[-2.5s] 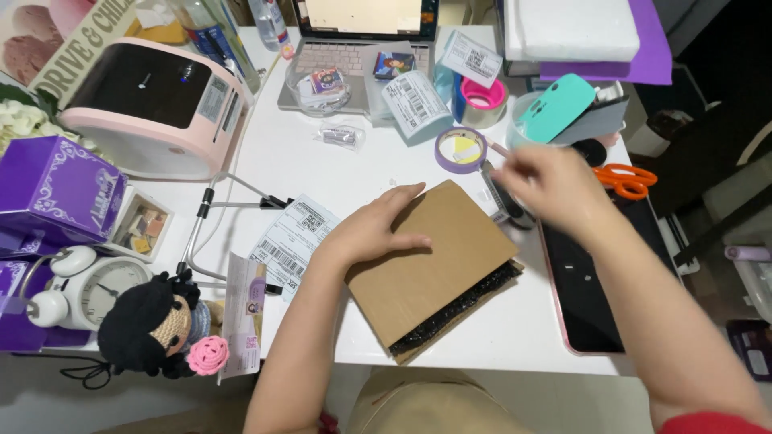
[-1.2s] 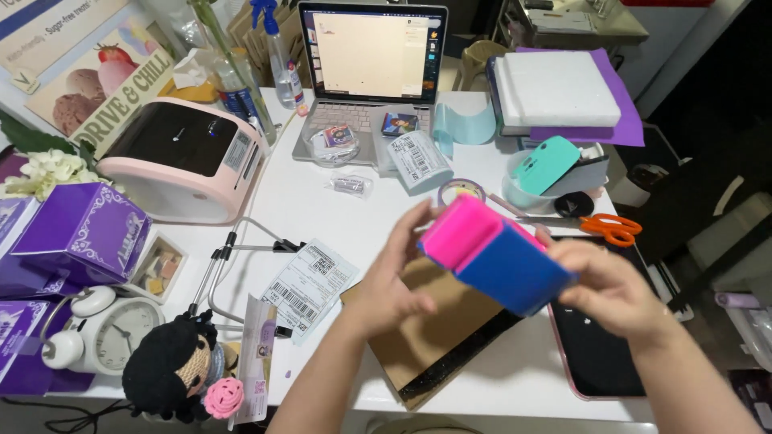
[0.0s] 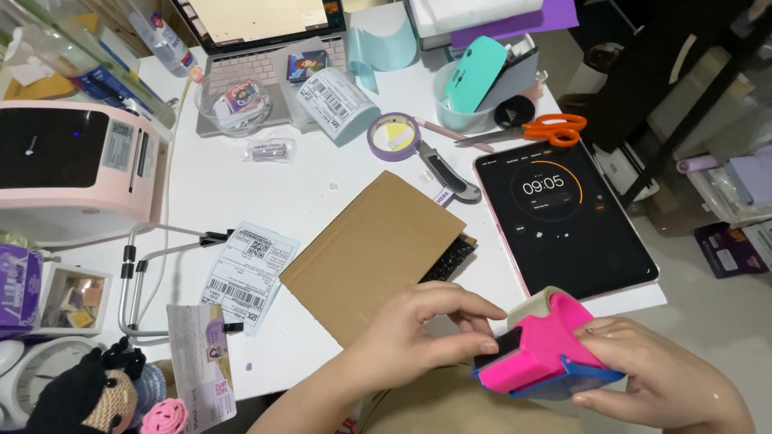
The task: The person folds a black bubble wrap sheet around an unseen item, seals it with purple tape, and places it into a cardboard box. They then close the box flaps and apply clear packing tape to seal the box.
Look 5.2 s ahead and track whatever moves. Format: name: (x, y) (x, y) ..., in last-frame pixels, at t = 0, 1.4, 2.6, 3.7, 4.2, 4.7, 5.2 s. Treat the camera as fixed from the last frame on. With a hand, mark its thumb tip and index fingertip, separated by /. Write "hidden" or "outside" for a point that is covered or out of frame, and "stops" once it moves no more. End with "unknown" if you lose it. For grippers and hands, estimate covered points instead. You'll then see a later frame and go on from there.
pink and blue tape dispenser: (549, 350) (600, 365) (693, 360) (339, 186) stops
folded brown cardboard box: (372, 253) (391, 268) (364, 262) (374, 299) (383, 291) (394, 282) (383, 274)
black bubble wrap package: (449, 259) (449, 259) (436, 294) (407, 340) (411, 336) (410, 335) (440, 310)
left hand: (494, 348)/(501, 318) (416, 202)/(396, 201) (456, 311)/(465, 241) (417, 295)/(401, 216) (391, 232)/(372, 235) (399, 244)/(383, 212) (423, 337)/(407, 263)
right hand: (569, 396)/(596, 381) (633, 373)/(608, 372) (735, 414)/(715, 364) (432, 225)/(437, 210) (461, 327)/(459, 299) (464, 287)/(472, 292) (474, 294)/(484, 285)

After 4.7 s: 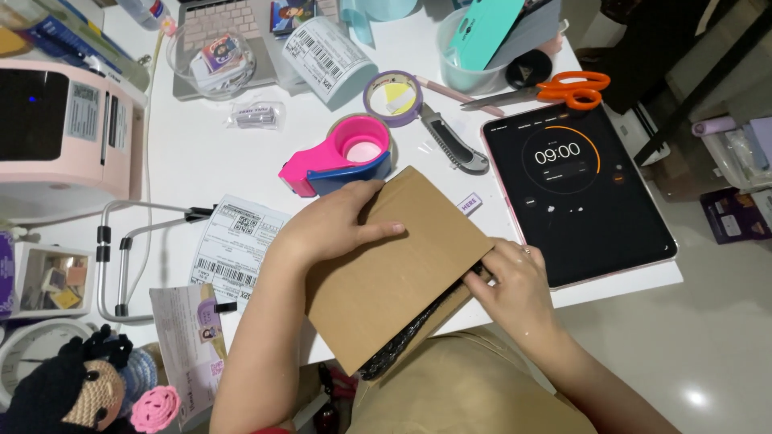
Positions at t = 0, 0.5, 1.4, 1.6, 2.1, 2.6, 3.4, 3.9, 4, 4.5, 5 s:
pink and blue tape dispenser: (338, 159) (338, 159) (338, 159) (334, 163) (395, 126) (498, 235) (535, 270) (543, 303) (550, 309) (586, 297) (586, 395)
folded brown cardboard box: (398, 268) (387, 258) (383, 266) (383, 267) (379, 271) (375, 301) (375, 301) (375, 301) (375, 301) (375, 301) (392, 268)
black bubble wrap package: (416, 325) (450, 303) (404, 329) stops
left hand: (405, 231)/(386, 192) (430, 325)/(413, 250) (391, 332)/(429, 292) (392, 337)/(427, 294) (420, 353)/(425, 307) (364, 213)/(388, 185) (498, 247)/(507, 212) (516, 255)/(515, 253) (523, 249)/(523, 255) (491, 173)/(482, 183) (485, 235)/(469, 245)
right hand: (472, 271)/(481, 277) (484, 281)/(495, 271) (396, 215)/(393, 179) (363, 194)/(367, 158) (435, 114)/(421, 122) (550, 229)/(533, 219) (583, 267)/(583, 270) (584, 286)/(588, 295) (586, 293)/(592, 304) (602, 356)/(602, 328) outside/(587, 420)

